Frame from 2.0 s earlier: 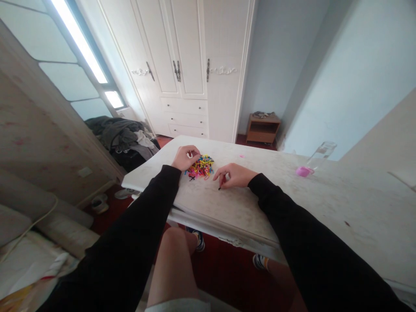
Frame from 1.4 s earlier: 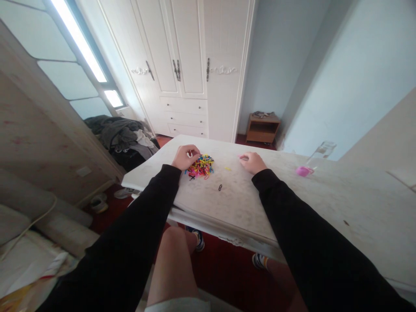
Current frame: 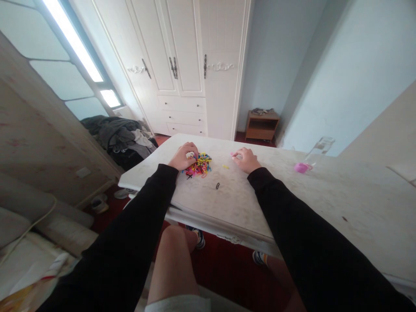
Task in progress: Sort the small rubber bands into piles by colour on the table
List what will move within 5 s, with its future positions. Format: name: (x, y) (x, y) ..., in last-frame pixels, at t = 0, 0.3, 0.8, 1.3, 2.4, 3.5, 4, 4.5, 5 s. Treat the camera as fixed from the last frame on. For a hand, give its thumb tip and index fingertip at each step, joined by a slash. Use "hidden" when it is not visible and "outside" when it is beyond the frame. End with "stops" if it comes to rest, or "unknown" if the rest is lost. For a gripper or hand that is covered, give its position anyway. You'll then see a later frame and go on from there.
red rubber band: hidden hidden hidden hidden (207, 156) (250, 156) (248, 161) (251, 164) (252, 164)
left hand: (194, 160)/(196, 160) (196, 160)/(196, 160) (196, 160)/(197, 160) (197, 160)/(197, 161) (199, 152)/(197, 153) (206, 164)/(206, 163) (206, 167)/(206, 169) stops
right hand: (233, 158)/(232, 159) (233, 158)/(232, 159) (233, 158)/(232, 160) (243, 150)/(240, 153) (208, 166)/(203, 160) (251, 157)/(251, 155) (250, 163)/(248, 162) (253, 164)/(251, 160) (254, 166)/(252, 162)

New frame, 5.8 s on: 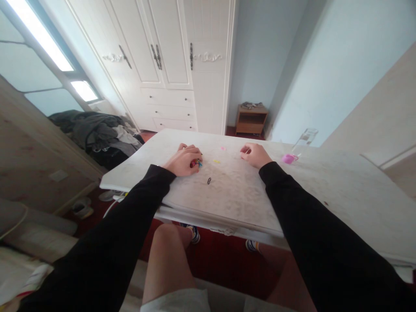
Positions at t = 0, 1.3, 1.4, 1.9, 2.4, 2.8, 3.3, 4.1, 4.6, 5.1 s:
blue rubber band: hidden hidden hidden hidden (204, 161) (239, 161) (242, 172) stops
left hand: (195, 166)/(201, 165) (199, 155)/(199, 157) (201, 155)/(201, 157) (202, 158)/(201, 159) (202, 159)/(201, 160) (194, 150)/(197, 152) (189, 153)/(191, 150) (186, 152)/(188, 150) (185, 154)/(189, 153) (189, 152)/(192, 151)
right hand: (242, 155)/(241, 154) (241, 155)/(239, 156) (238, 153)/(237, 155) (209, 173)/(201, 166) (210, 172)/(200, 166) (242, 156)/(240, 161) (243, 165)/(244, 171) (247, 158)/(243, 155) (247, 153)/(244, 151) (248, 149)/(246, 150)

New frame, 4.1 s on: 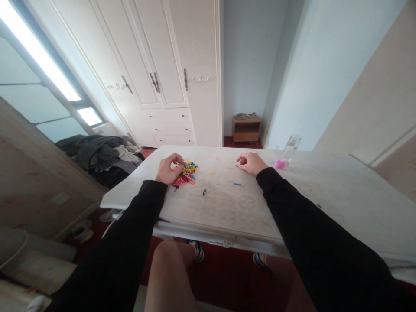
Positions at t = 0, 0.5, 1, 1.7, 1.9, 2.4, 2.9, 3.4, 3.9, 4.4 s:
left hand: (181, 166)/(183, 164) (181, 168)/(185, 167) (185, 166)/(188, 164) (185, 164)/(186, 166) (186, 162)/(186, 165) (183, 160)/(183, 163) (192, 147)/(193, 150) (208, 159)/(208, 162) (201, 156)/(202, 160) (194, 164)/(196, 165)
right hand: (241, 167)/(237, 164) (241, 162)/(238, 160) (241, 158)/(239, 159) (240, 157)/(239, 159) (241, 156)/(240, 158) (242, 155)/(240, 157) (241, 156)/(240, 158) (239, 158)/(238, 160) stops

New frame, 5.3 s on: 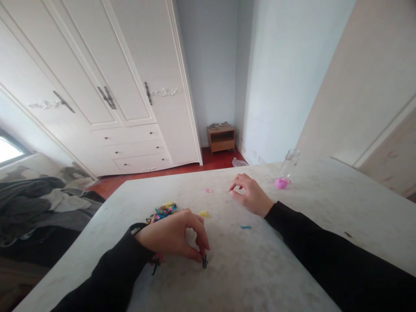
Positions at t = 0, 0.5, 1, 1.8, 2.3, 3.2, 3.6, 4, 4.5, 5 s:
blue rubber band: hidden hidden hidden (179, 209) (196, 217) (210, 216) (207, 219) (208, 217) (208, 219) (209, 221)
left hand: (206, 269)/(208, 258) (173, 205)/(176, 206) (173, 211)/(175, 212) (179, 208)/(179, 207) (196, 216)/(196, 214) (210, 212)/(208, 213) (212, 223)/(205, 218) (212, 221)/(208, 214) (210, 224)/(205, 221) (214, 227)/(204, 220)
right hand: (231, 191)/(231, 194) (229, 197)/(229, 200) (227, 202)/(226, 206) (224, 207)/(222, 212) (203, 229)/(193, 219) (209, 214)/(213, 219) (208, 219)/(211, 222) (211, 217)/(211, 221) (209, 220)/(209, 223) (210, 218)/(212, 220)

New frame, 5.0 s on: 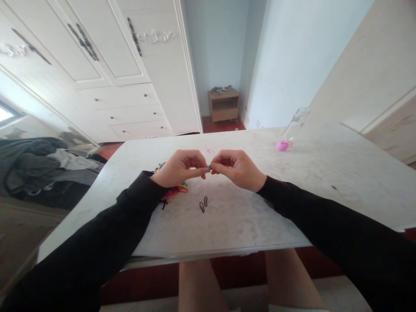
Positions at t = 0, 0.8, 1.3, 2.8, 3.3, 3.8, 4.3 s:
blue rubber band: (209, 168) (209, 166) (213, 163) (242, 178) stops
blue rubber band: hidden (206, 166) (206, 163) (209, 165) (211, 172) (219, 161) (218, 163)
left hand: (213, 174)/(205, 171) (208, 166)/(201, 166) (211, 164)/(203, 165) (212, 169)/(208, 163) (212, 175)/(211, 165) (207, 167)/(205, 166) (206, 168)/(206, 168)
right hand: (210, 168)/(212, 170) (213, 167)/(215, 171) (218, 164)/(220, 169) (227, 171)/(229, 171) (213, 174)/(213, 177) (224, 161)/(224, 166) (224, 164)/(223, 167)

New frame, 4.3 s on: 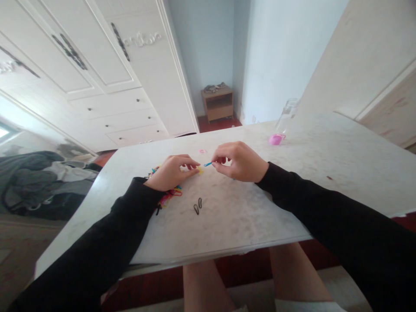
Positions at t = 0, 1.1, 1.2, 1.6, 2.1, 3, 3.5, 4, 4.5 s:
blue rubber band: (208, 164) (234, 174) (232, 173) (234, 175) (234, 175) hidden hidden hidden hidden
yellow rubber band: hidden hidden hidden hidden (180, 171) (198, 169) stops
left hand: (199, 169)/(200, 168) (188, 165)/(194, 161) (186, 163)/(192, 160) (178, 164)/(187, 162) (179, 174)/(190, 170) (196, 169)/(197, 167) (174, 162)/(183, 159) (176, 169)/(183, 166) (176, 163)/(181, 163)
right hand: (216, 164)/(215, 167) (239, 173)/(237, 174) (239, 173)/(233, 172) (239, 173)/(237, 171) (240, 175)/(236, 178) (234, 173)/(231, 173) stops

